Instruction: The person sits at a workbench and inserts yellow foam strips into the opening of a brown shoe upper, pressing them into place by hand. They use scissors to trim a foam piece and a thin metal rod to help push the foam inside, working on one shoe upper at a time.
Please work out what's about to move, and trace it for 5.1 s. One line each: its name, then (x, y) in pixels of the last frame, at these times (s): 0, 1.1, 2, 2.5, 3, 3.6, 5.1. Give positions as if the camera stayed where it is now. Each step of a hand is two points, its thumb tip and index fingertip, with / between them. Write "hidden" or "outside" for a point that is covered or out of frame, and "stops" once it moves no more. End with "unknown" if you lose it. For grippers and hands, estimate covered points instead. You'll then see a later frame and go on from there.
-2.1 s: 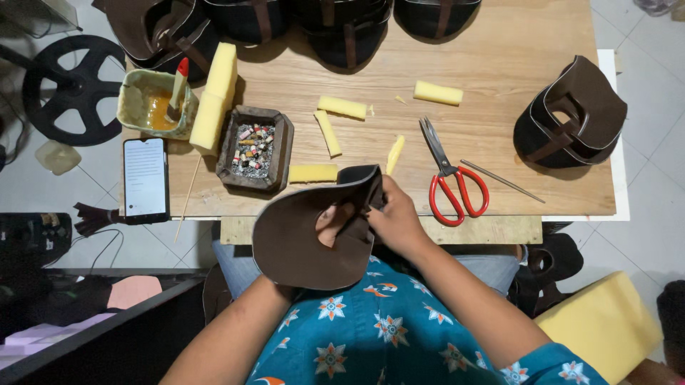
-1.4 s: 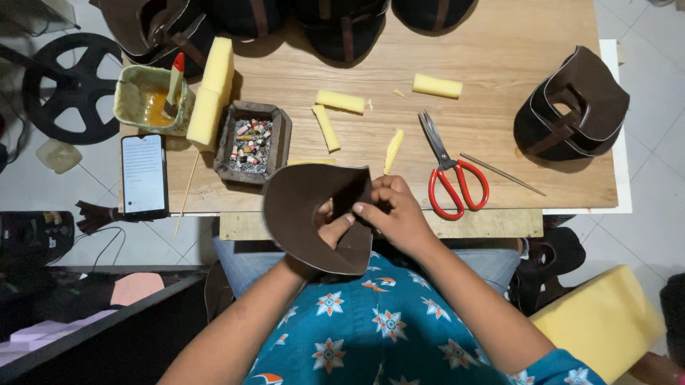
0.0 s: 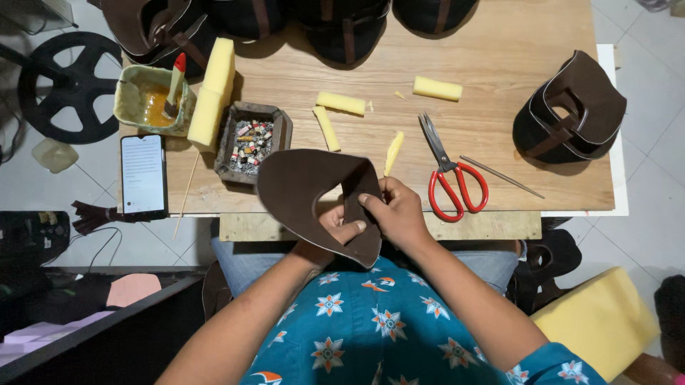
brown shoe upper: (318, 203) (320, 252) (318, 250) (318, 252) (320, 253) (329, 225) (328, 229)
left hand: (369, 222)/(376, 211) (342, 202)/(340, 188) (338, 187)/(334, 182) (335, 193)/(333, 195) (348, 205)/(349, 200) (352, 197)/(370, 196) (366, 228)/(363, 197)
right hand: (360, 195)/(364, 191) (352, 228)/(360, 217) (347, 219)/(354, 215) (348, 218)/(360, 206) (354, 207)/(357, 206) (359, 215)/(377, 195) (355, 217)/(361, 210)

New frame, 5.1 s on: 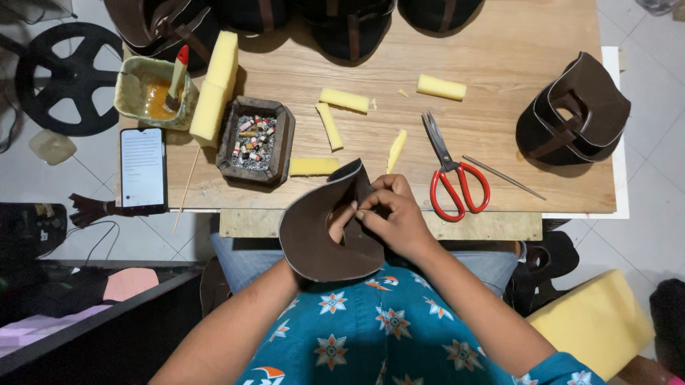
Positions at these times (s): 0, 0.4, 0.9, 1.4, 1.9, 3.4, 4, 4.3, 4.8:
brown shoe upper: (330, 227) (329, 248) (336, 249) (321, 247) (314, 238) (310, 229) (326, 237) stops
left hand: (369, 226)/(366, 195) (355, 211)/(361, 205) (365, 208)/(363, 193) (363, 256)/(356, 214) (350, 199)/(357, 202) (346, 200)/(353, 206) (346, 190)/(352, 186) (347, 190)/(345, 190) (343, 183)/(341, 193)
right hand: (358, 215)/(364, 208) (366, 207)/(374, 195) (361, 219)/(372, 211) (377, 217)/(367, 203) (370, 221)/(362, 205) (358, 218)/(363, 208) (354, 197)/(352, 197) (361, 186)/(356, 191) (364, 185)/(361, 184)

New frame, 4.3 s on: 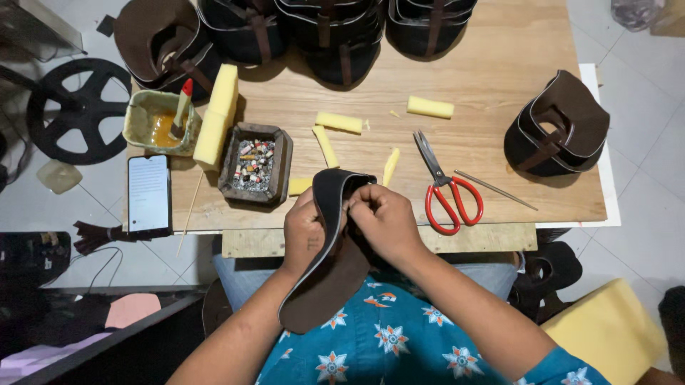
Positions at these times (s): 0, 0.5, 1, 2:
left hand: (342, 207)/(341, 207) (339, 201)/(338, 210) (343, 211)/(342, 205) (328, 207)/(334, 205)
right hand: (356, 203)/(352, 207) (359, 201)/(356, 201) (353, 199)/(365, 186) (466, 193)/(477, 181)

